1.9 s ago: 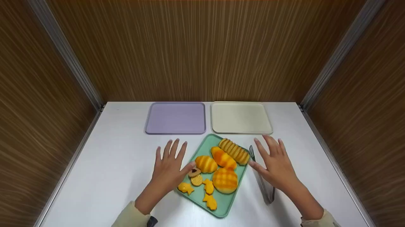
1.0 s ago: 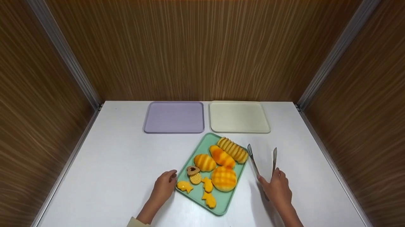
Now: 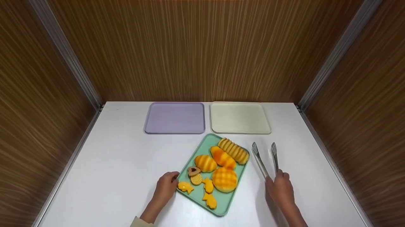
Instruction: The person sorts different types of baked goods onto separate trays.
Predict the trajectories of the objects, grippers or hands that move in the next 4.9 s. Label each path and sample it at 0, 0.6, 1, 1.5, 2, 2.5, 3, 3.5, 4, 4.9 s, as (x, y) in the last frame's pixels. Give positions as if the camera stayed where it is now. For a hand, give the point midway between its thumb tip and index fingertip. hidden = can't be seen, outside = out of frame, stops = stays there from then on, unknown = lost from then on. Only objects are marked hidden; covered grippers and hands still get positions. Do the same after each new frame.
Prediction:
metal tongs: (269, 167) (263, 160) (259, 163) (256, 164) (254, 164) (253, 164) (253, 164) (254, 164) (261, 155) (270, 136)
long ridged bread loaf: (234, 151) (234, 151) (234, 151) (234, 151) (234, 151) (233, 151) (233, 150) (234, 150) (241, 140) (258, 123)
right hand: (278, 172) (276, 167) (273, 169) (271, 169) (266, 169) (265, 169) (266, 169) (266, 170) (271, 163) (281, 144)

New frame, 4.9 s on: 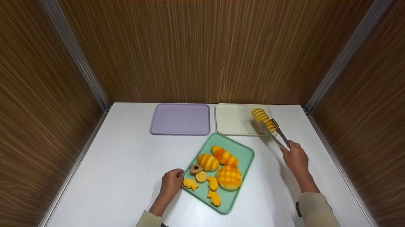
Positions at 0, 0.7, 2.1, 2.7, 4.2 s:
metal tongs: (276, 135) (276, 138) (246, 161) (244, 160) (256, 146)
slender orange croissant: (225, 156) (225, 156) (225, 156) (225, 155) (240, 135)
right hand: (288, 143) (286, 144) (259, 166) (256, 165) (268, 153)

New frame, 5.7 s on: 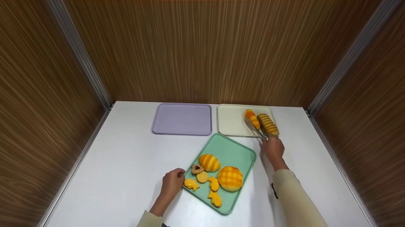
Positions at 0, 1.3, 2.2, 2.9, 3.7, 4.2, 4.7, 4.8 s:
metal tongs: (258, 129) (259, 132) (257, 151) (256, 174) (253, 183) stops
right hand: (267, 136) (270, 139) (271, 158) (270, 179) (266, 186) stops

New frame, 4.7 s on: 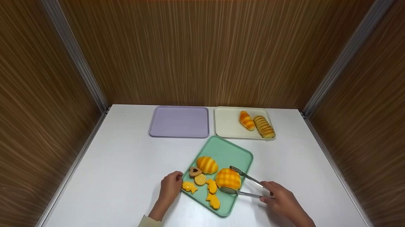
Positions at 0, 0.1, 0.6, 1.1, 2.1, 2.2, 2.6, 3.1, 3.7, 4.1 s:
metal tongs: (249, 186) (248, 186) (249, 186) (250, 182) (252, 166) (252, 163) (255, 151) (253, 143) (248, 140) (248, 137)
round checkered bun: (228, 180) (228, 180) (228, 179) (229, 175) (235, 157) (236, 154) (240, 142) (241, 134) (236, 131) (237, 129)
right hand: (263, 190) (263, 189) (264, 189) (265, 185) (269, 172) (269, 170) (270, 159) (266, 150) (259, 146) (258, 145)

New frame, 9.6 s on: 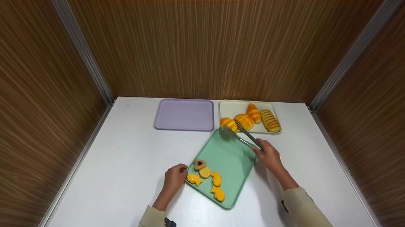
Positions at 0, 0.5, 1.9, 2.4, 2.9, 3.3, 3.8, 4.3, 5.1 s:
metal tongs: (245, 137) (242, 133) (240, 129) (242, 134) (227, 156) (219, 167) (217, 169) (217, 169) (221, 153)
brown heart cookie: (200, 165) (200, 165) (200, 165) (200, 165) (200, 165) (200, 165) (200, 165) (199, 166) (205, 147)
right hand: (257, 142) (254, 139) (251, 135) (254, 141) (242, 160) (234, 169) (232, 170) (231, 171) (235, 157)

